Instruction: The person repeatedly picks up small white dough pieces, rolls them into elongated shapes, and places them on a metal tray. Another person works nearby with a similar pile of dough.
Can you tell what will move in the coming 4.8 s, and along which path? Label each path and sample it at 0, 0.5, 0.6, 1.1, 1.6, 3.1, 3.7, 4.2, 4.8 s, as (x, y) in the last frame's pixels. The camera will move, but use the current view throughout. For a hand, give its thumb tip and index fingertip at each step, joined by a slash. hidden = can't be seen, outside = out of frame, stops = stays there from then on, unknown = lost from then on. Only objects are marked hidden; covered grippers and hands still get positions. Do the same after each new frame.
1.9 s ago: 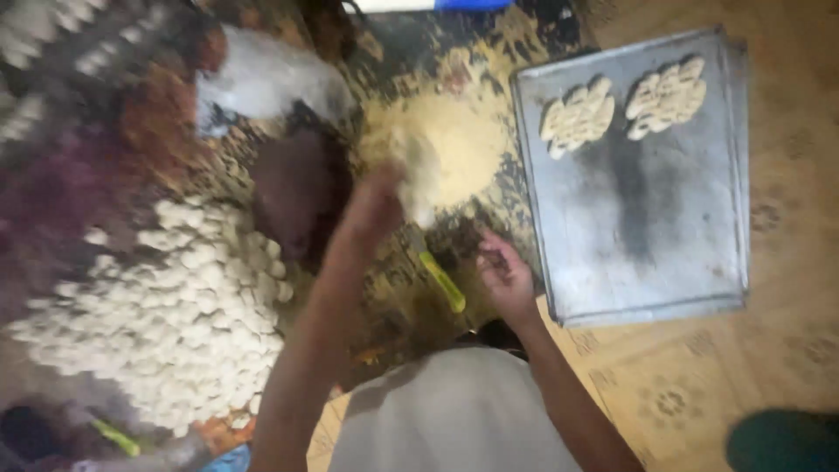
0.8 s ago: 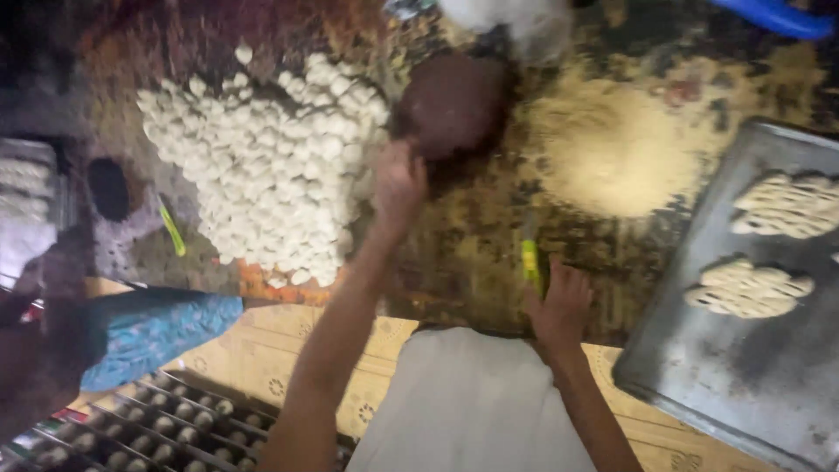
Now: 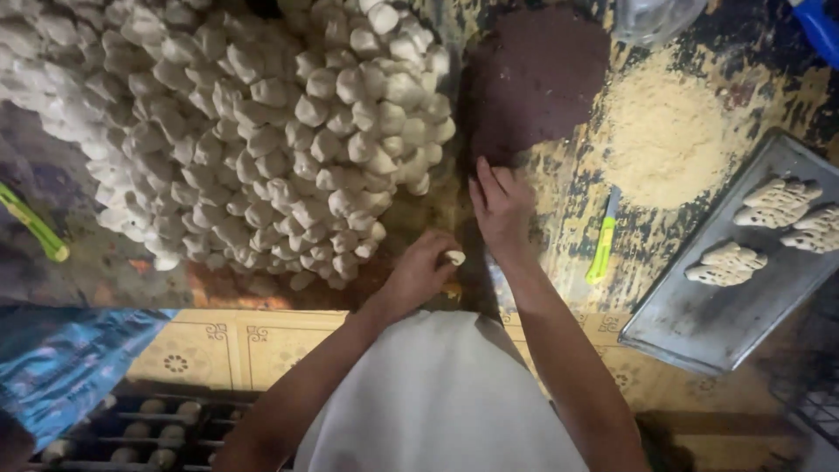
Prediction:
small white dough piece: (454, 257) (446, 231) (461, 233) (501, 241) (496, 242) (500, 260) (472, 215) (477, 222) (477, 222)
small white dough piece: hidden hidden hidden hidden hidden hidden hidden (444, 230) (494, 266)
left hand: (456, 264)/(458, 249) (445, 241)/(440, 220) (462, 240)/(458, 227) (503, 245)/(504, 234) (496, 254)/(501, 241) (501, 270)/(501, 250) (431, 203)/(428, 192) (433, 243)/(436, 230) (495, 264)/(495, 255)
right hand: (474, 179)/(479, 165) (457, 210)/(465, 204) (484, 231)/(488, 218) (515, 266)/(507, 252) (504, 262)/(508, 256) (506, 275)/(513, 267) (481, 232)/(487, 223) (488, 170)/(498, 171) (514, 283)/(514, 269)

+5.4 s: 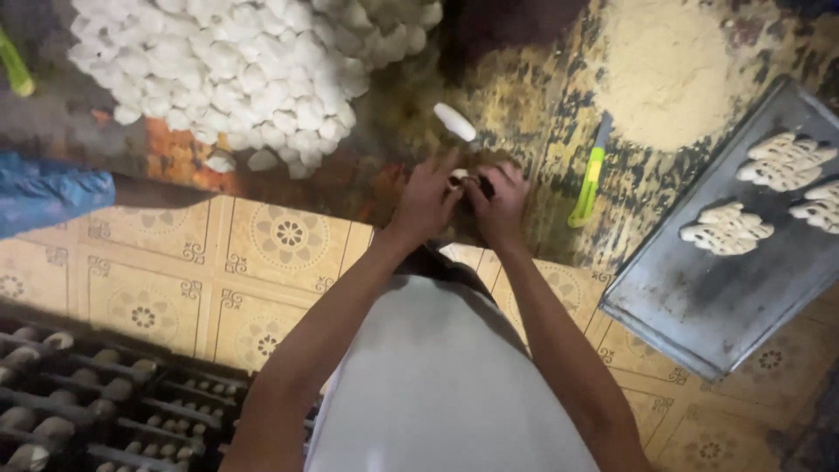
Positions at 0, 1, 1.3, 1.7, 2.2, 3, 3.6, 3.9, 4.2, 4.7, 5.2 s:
small white dough piece: (459, 176) (467, 179) (465, 186) (465, 187) (478, 130) stops
small white dough piece: hidden hidden hidden hidden hidden (409, 177) (457, 183) (458, 189) (446, 189) (452, 195) (455, 187)
left hand: (458, 193)/(458, 154) (465, 192)/(470, 174) (464, 198)/(465, 179) (456, 172)/(465, 134) (388, 52)/(397, 34) (409, 174)/(409, 163) (459, 189)/(462, 178) (453, 185)/(453, 177) (447, 202)/(445, 172) (447, 201)/(454, 183) (455, 199)/(453, 184)
right hand: (463, 181)/(471, 173) (470, 194)/(471, 180) (469, 200)/(473, 184) (471, 196)/(473, 192) (493, 134)/(498, 123) (457, 65)/(463, 62) (464, 206)/(467, 177) (456, 216)/(450, 198) (455, 190)/(457, 182) (454, 205)/(464, 196) (465, 204)/(462, 186)

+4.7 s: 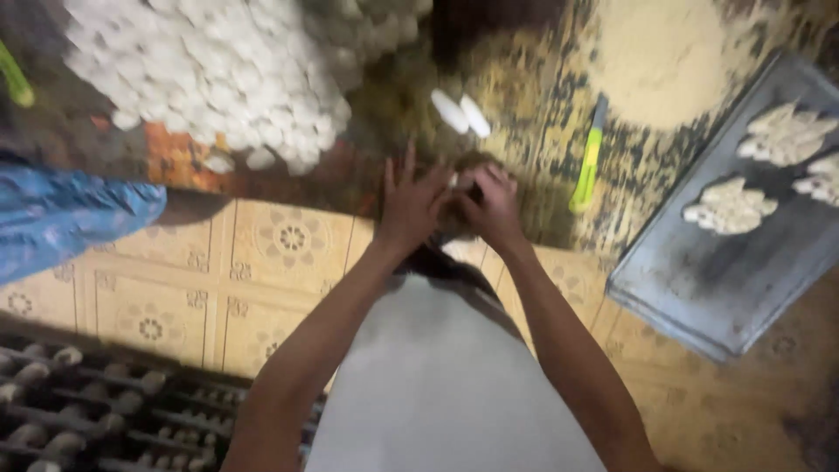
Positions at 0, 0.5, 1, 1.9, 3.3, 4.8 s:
small white dough piece: (454, 180) (456, 172) (457, 198) (444, 124) (448, 134) (448, 134)
left hand: (448, 185)/(454, 166) (456, 183)/(454, 168) (461, 203)/(461, 180) (431, 179)/(431, 151) (446, 177)/(448, 177) (433, 212)/(439, 191)
right hand: (456, 190)/(465, 180) (466, 188)/(463, 170) (467, 202)/(469, 188) (450, 134)/(456, 125) (468, 177)/(466, 166) (458, 195)/(448, 182)

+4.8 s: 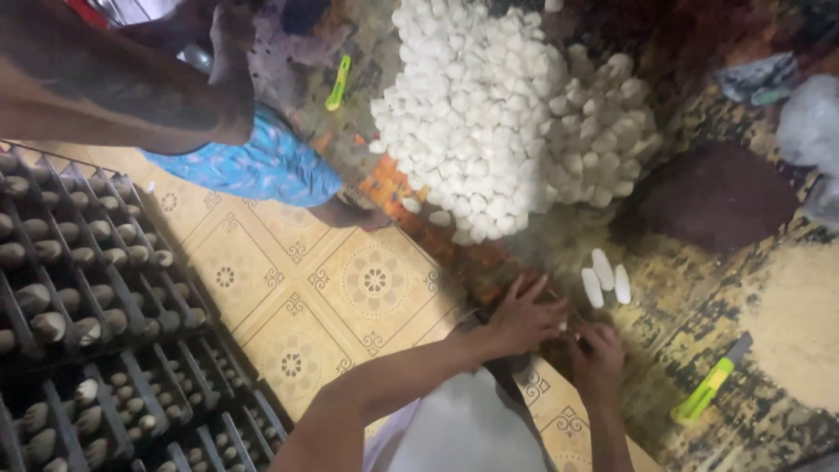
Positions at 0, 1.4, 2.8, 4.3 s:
small white dough piece: (565, 326) (612, 300) hidden (615, 302)
small white dough piece: hidden hidden (547, 246) (566, 331)
left hand: (549, 334)/(565, 321) (578, 300)/(599, 286) (555, 246)/(549, 238) (560, 335)/(570, 324)
right hand: (574, 334)/(573, 319) (617, 309)/(620, 317) (590, 244)/(598, 244) (568, 337)/(572, 333)

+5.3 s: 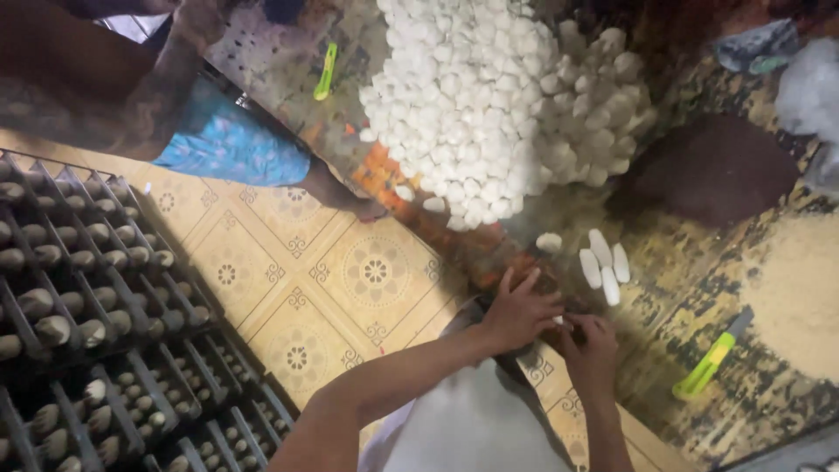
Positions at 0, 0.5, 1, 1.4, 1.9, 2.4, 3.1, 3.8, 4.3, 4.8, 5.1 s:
small white dough piece: (558, 320) (562, 308) (561, 313) (580, 273) (577, 281) stops
small white dough piece: (549, 243) (549, 243) (549, 243) (555, 240) (548, 268) (550, 280) (560, 298) (546, 312) (554, 309) (548, 314) (544, 312)
left hand: (558, 319)/(559, 301) (569, 313)/(570, 300) (570, 320)/(571, 308) (551, 257)/(559, 233) (551, 268)/(554, 259) (549, 287)/(552, 268) (560, 298)/(566, 292) (542, 311)/(551, 291) (545, 309)/(554, 296) (548, 318)/(555, 305) (544, 314)/(551, 306)
right hand: (557, 324)/(570, 318) (565, 317)/(575, 307) (565, 327)/(573, 312) (588, 286)/(593, 283) (658, 192)/(664, 193) (637, 239)/(635, 238) (567, 314)/(570, 296) (548, 317)/(551, 303) (552, 313)/(559, 301) (558, 321)/(561, 316) (553, 324)/(557, 310)

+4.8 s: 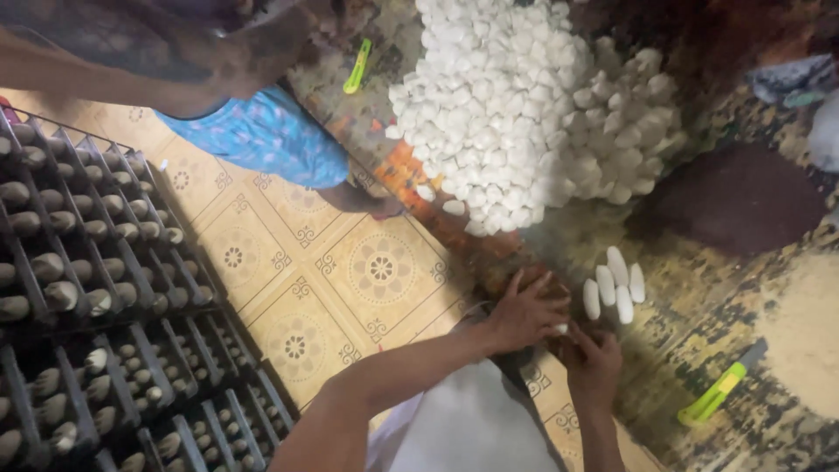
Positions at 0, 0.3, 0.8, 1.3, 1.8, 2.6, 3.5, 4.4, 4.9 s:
green-handled knife: (722, 384) (722, 384) (722, 384) (722, 384) (734, 385) (626, 331) (606, 343) (579, 381) (585, 334)
small white dough piece: (562, 328) (558, 326) (591, 336) (607, 329) stops
left hand: (560, 333)/(567, 321) (556, 328)/(563, 322) (576, 319)/(593, 305) (593, 339)/(594, 332) (639, 312)/(657, 283) (627, 306)/(651, 287) (621, 302)/(640, 283) (609, 298)/(628, 282) (598, 292)/(621, 273)
right hand: (569, 336)/(573, 331) (564, 339)/(569, 325) (594, 349)/(605, 347) (615, 340)/(628, 331) (719, 390)/(729, 398) (616, 319)/(649, 293) (600, 330)/(625, 300) (578, 352)/(598, 322) (578, 317)/(602, 287)

